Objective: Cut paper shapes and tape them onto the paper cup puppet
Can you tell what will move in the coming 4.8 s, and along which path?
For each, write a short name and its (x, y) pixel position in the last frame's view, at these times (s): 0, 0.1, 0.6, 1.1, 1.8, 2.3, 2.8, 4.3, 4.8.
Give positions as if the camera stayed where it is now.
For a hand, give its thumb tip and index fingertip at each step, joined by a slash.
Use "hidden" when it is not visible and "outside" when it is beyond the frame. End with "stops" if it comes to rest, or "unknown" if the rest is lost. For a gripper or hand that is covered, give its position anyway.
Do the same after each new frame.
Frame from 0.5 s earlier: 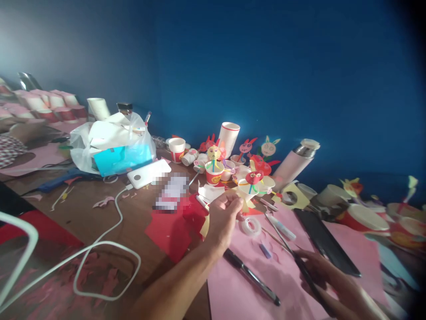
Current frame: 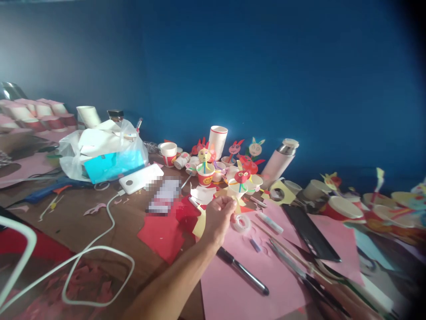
small yellow paper cutout: (237, 206) (237, 206) (238, 208) (258, 213) (254, 212) (259, 213) (256, 212) hidden (259, 223)
black smartphone: (311, 233) (311, 233) (311, 233) (311, 233) (311, 233) (311, 233) (303, 222) (141, 221) (142, 231)
left hand: (236, 201)/(234, 205) (237, 201)/(235, 206) (237, 205)/(236, 207) (258, 211)/(259, 213) (249, 209)/(253, 214) (255, 220)/(254, 225) (254, 218)/(252, 223) unknown

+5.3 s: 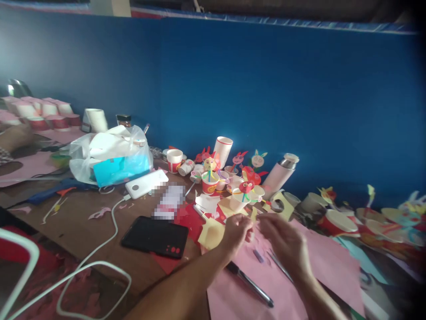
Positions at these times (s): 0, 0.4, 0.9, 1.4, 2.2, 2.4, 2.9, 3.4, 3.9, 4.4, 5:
small yellow paper cutout: (260, 223) (257, 216) (254, 217) (254, 215) (260, 215) (258, 219) (257, 230) (249, 215) (256, 254) hidden hidden
white glue stick: (275, 234) (275, 234) (275, 234) (275, 234) (275, 234) (275, 234) (275, 234) (275, 234) (275, 234) (275, 234) (289, 230)
right hand: (258, 220)/(252, 219) (264, 217)/(257, 221) (256, 215)/(256, 223) (258, 212)/(258, 223) (259, 218)/(264, 226) (257, 223)/(264, 230) (262, 238)/(263, 241) (264, 246)/(267, 253) (267, 229)/(267, 235) (285, 234)/(284, 238) (289, 232)/(286, 232)

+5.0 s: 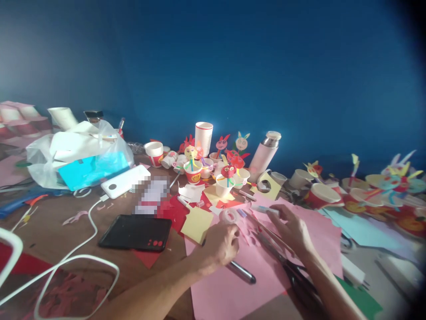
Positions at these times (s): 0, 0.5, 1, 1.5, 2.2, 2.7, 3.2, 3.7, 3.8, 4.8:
white glue stick: (268, 211) (264, 217) (268, 223) (259, 237) (248, 243) (252, 238) (250, 237) (247, 238) (246, 237) (255, 231)
left hand: (235, 239)/(239, 239) (238, 241)/(240, 240) (236, 237)/(238, 244) (239, 273)/(236, 260) (240, 275)/(235, 262) (239, 276)/(235, 264) (241, 276)/(235, 264) (243, 276)/(237, 262) stops
right hand: (271, 212)/(269, 212) (274, 215)/(266, 214) (277, 220)/(270, 216) (261, 240)/(255, 234) (248, 249)/(244, 246) (255, 242)/(250, 235) (251, 242)/(247, 237) (248, 241)/(245, 238) (246, 242)/(244, 240) (256, 233)/(252, 228)

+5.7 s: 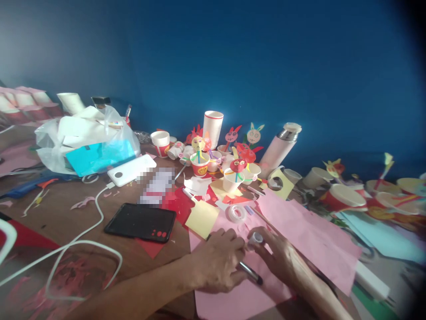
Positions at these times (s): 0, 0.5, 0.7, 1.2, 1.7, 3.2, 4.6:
white glue stick: (256, 239) (255, 235) (264, 235) (262, 234) (266, 232) (276, 207) (259, 218)
left hand: (251, 279)/(245, 260) (251, 279)/(245, 261) (250, 280)/(242, 261) (251, 280)/(243, 260) (249, 275)/(241, 262) (239, 240)/(240, 240) (269, 225)/(268, 228)
right hand: (254, 242)/(252, 240) (254, 239)/(253, 240) (265, 235)/(260, 231) (263, 235)/(257, 231) (267, 232)/(262, 228) (279, 217)/(274, 211) (271, 225)/(255, 238)

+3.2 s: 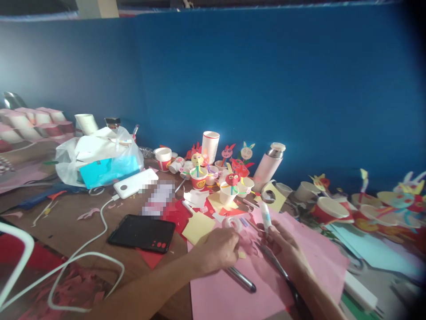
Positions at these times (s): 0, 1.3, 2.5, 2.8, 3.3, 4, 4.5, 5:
white glue stick: (266, 218) (250, 226) (249, 228) (244, 223) (246, 226) (220, 197) (196, 183) (213, 189)
left hand: (234, 249)/(235, 251) (257, 231)/(257, 235) (257, 229)/(257, 232) (253, 225)/(254, 230) (254, 227)/(255, 230) (223, 194)/(225, 195) (196, 179)/(201, 184) (214, 189)/(217, 192)
right hand: (269, 227)/(265, 221) (260, 233)/(247, 246) (257, 237)/(251, 247) (262, 232)/(248, 245) (258, 231)/(244, 243) (251, 234)/(244, 239) (206, 210)/(205, 207) (202, 210)/(204, 208)

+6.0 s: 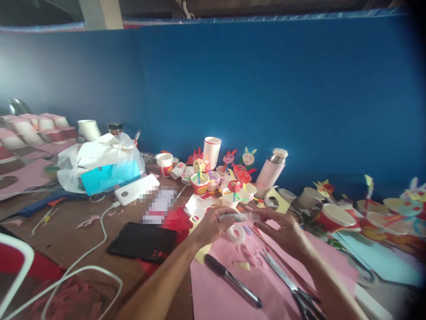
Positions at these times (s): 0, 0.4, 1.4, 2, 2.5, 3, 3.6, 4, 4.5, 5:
small yellow paper cutout: (244, 266) (244, 266) (244, 266) (238, 266) (251, 235) (273, 208) (273, 197) (263, 187) (261, 181) (260, 181)
white glue stick: (234, 218) (235, 219) (224, 208) (213, 208) (214, 207) (211, 205) hidden hidden hidden hidden
translucent glue stick cap: (254, 217) (250, 218) (226, 201) (213, 200) (215, 202) (211, 202) hidden hidden hidden hidden
left hand: (237, 218)/(241, 218) (238, 220)/(241, 219) (228, 214)/(228, 208) (213, 210)/(215, 208) (215, 205)/(214, 209) (211, 201)/(210, 209) (208, 207)/(208, 193) (240, 207)/(242, 208) (235, 185)/(233, 179) (233, 183)/(232, 177)
right hand: (255, 221)/(250, 211) (253, 222)/(247, 212) (248, 254)/(245, 261) (248, 264)/(243, 265) (257, 241)/(260, 247) (274, 213)/(275, 213) (273, 201)/(274, 202) (263, 189)/(264, 190) (261, 184)/(264, 186) (261, 182)/(262, 184)

